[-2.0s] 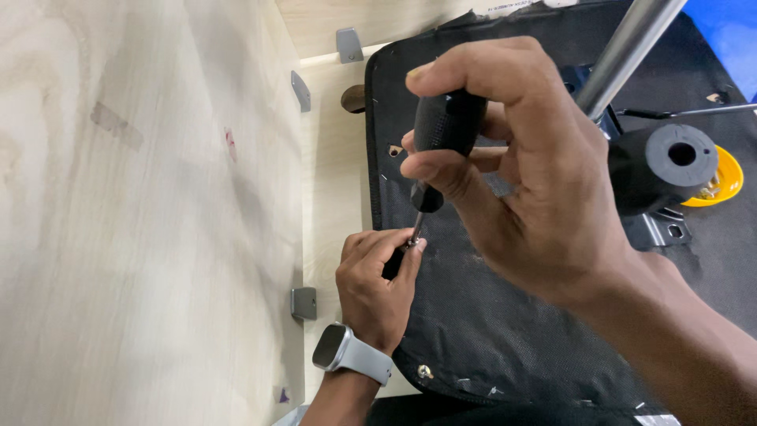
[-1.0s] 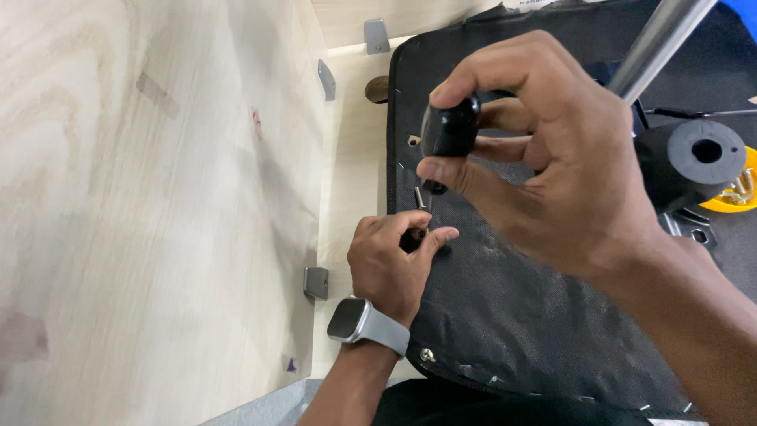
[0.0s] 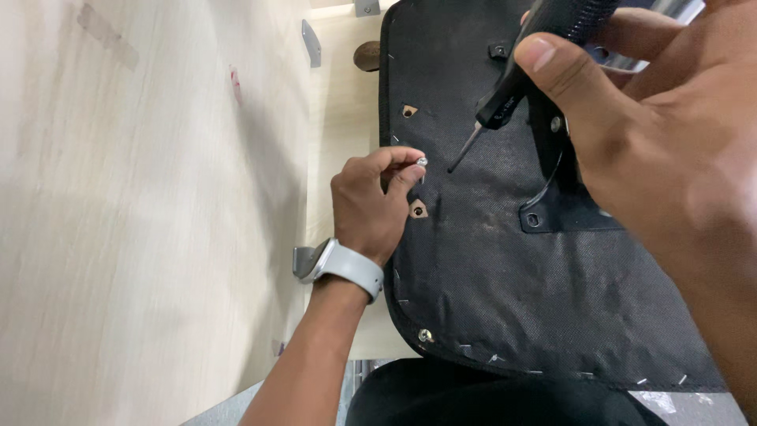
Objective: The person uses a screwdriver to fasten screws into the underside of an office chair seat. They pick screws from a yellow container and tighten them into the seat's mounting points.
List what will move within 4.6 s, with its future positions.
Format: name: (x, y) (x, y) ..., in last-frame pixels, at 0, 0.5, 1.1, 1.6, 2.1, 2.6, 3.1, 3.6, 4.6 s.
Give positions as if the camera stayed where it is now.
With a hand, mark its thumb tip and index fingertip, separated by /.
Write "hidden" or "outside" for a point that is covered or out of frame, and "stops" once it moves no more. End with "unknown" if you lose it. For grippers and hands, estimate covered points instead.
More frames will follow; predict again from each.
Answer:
black-handled screwdriver: (529, 69) (493, 85) (466, 88) (453, 96) (457, 101) (438, 108) (437, 95) (447, 95) (424, 92)
silver screw: (421, 164) (409, 199) (407, 206) (406, 209) (412, 204) (408, 209) stops
left hand: (421, 167)/(416, 156) (412, 202)/(407, 189) (416, 212)/(411, 198) stops
right hand: (536, 55)/(557, 41) (524, 98)/(556, 20) (488, 102)/outside (474, 110)/(503, 34) (470, 109)/(496, 17) (478, 87)/(467, 23) (471, 86)/(470, 4) (482, 66)/(461, 13) (472, 84)/(459, 15)

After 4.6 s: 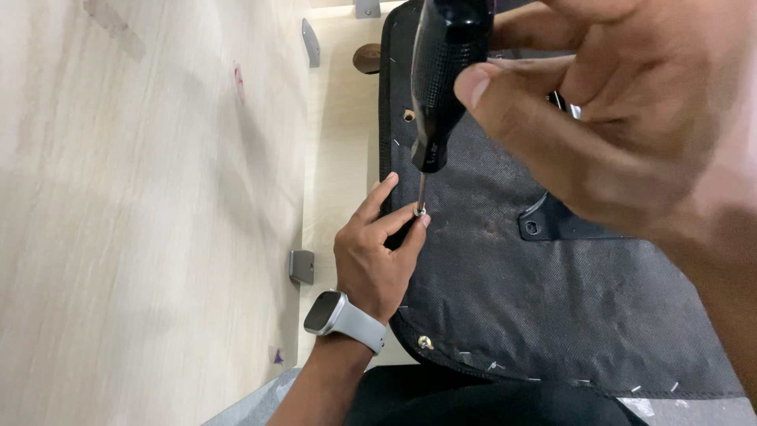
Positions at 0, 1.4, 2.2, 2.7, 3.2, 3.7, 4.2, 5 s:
black-handled screwdriver: (442, 95) (432, 94) (443, 96) (442, 89) (446, 81) (450, 78) (450, 72) (447, 81)
silver screw: (421, 213) (421, 207) (425, 185) (423, 182) (422, 184) (425, 176) (427, 168) (426, 165)
left hand: (423, 220)/(418, 206) (426, 220)/(420, 202) (446, 227)/(415, 184) (447, 229)/(415, 185) (446, 226)/(417, 179) (446, 224)/(417, 179) (445, 224)/(416, 184) (441, 219)/(415, 181)
right hand: (492, 87)/(483, 17) (465, 73)/outside (447, 99)/(433, 27) (459, 91)/(437, 8) (447, 85)/(449, 5) (459, 63)/outside (439, 72)/outside (428, 81)/(434, 8)

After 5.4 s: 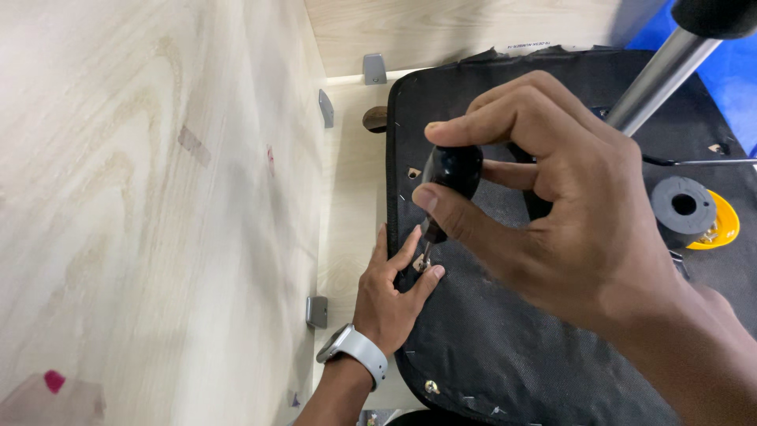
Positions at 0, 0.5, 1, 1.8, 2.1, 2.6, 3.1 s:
silver screw: (425, 263) (429, 256) (429, 253) (446, 252) (444, 248) (438, 254) (435, 254)
left hand: (443, 271)/(419, 230) (444, 269)/(420, 226) (442, 268)/(421, 230) (436, 263)/(412, 242) (434, 263)/(411, 246) (436, 268)/(416, 239) (437, 268)/(416, 237)
right hand: (426, 186)/(444, 141) (439, 198)/(437, 152) (464, 209)/(420, 144) (471, 202)/(432, 154) (447, 217)/(426, 161) (451, 211)/(445, 167) (454, 205)/(459, 167)

